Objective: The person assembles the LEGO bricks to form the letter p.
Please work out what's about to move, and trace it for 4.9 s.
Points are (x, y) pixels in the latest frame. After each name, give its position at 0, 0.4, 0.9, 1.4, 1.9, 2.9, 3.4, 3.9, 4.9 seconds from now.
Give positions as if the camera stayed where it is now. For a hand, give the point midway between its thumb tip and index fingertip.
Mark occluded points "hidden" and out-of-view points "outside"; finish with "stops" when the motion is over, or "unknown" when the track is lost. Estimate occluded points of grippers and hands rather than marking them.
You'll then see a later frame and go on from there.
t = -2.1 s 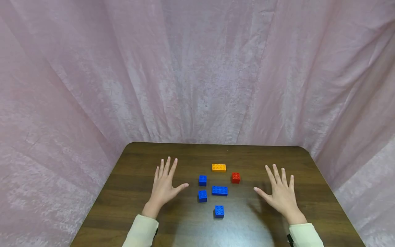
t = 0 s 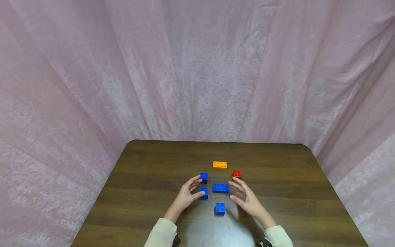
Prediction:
blue square LEGO brick: (204, 193) (204, 193) (204, 193) (204, 193) (203, 193) (204, 193) (204, 193) (205, 193) (216, 195)
left hand: (200, 183) (202, 187) (202, 191) (201, 191) (201, 192) (201, 192) (202, 192) (203, 191) (214, 192)
right hand: (229, 186) (224, 194) (221, 201) (219, 204) (219, 206) (220, 203) stops

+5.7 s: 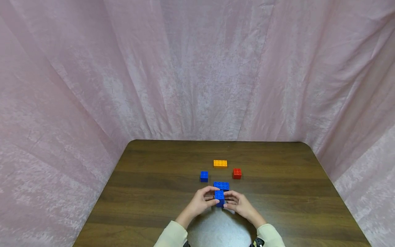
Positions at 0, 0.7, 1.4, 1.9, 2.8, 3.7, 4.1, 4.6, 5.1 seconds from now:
right hand: (221, 198) (221, 199) (221, 199) (221, 199) (225, 195) (221, 180) (221, 183) stops

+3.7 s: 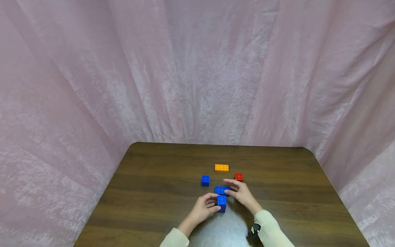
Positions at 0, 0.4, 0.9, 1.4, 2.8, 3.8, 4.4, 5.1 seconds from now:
long blue LEGO brick: (222, 190) (222, 190) (222, 190) (223, 190) (229, 189) (227, 198) stops
right hand: (222, 185) (222, 187) (222, 189) (224, 188) (230, 187) (228, 196) (226, 197) (224, 196)

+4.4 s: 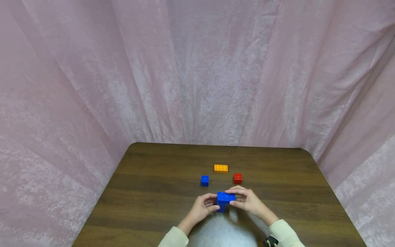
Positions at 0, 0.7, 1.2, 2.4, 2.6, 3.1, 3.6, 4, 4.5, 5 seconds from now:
right hand: (226, 196) (224, 195) (223, 196) (221, 196) (221, 196) (222, 195) (224, 186) (220, 178) (214, 174) (208, 176)

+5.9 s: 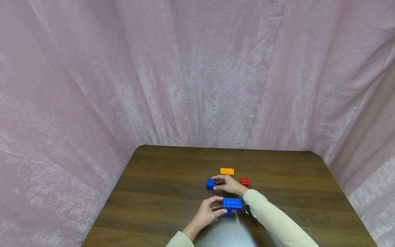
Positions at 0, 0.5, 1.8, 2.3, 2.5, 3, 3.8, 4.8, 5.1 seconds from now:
blue square LEGO brick: (210, 184) (212, 184) (223, 179) (227, 181) (229, 182) (231, 191) (229, 198) stops
right hand: (210, 183) (211, 182) (224, 176) (228, 178) (230, 180) (232, 188) (230, 196) stops

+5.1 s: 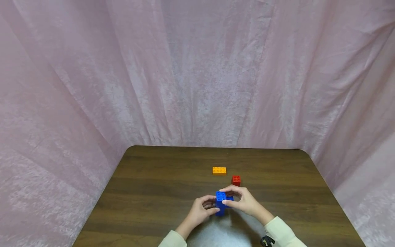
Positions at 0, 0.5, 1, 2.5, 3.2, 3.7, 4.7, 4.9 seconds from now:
right hand: (220, 195) (220, 195) (220, 195) (238, 170) (236, 178) (236, 178) (236, 173) (236, 174)

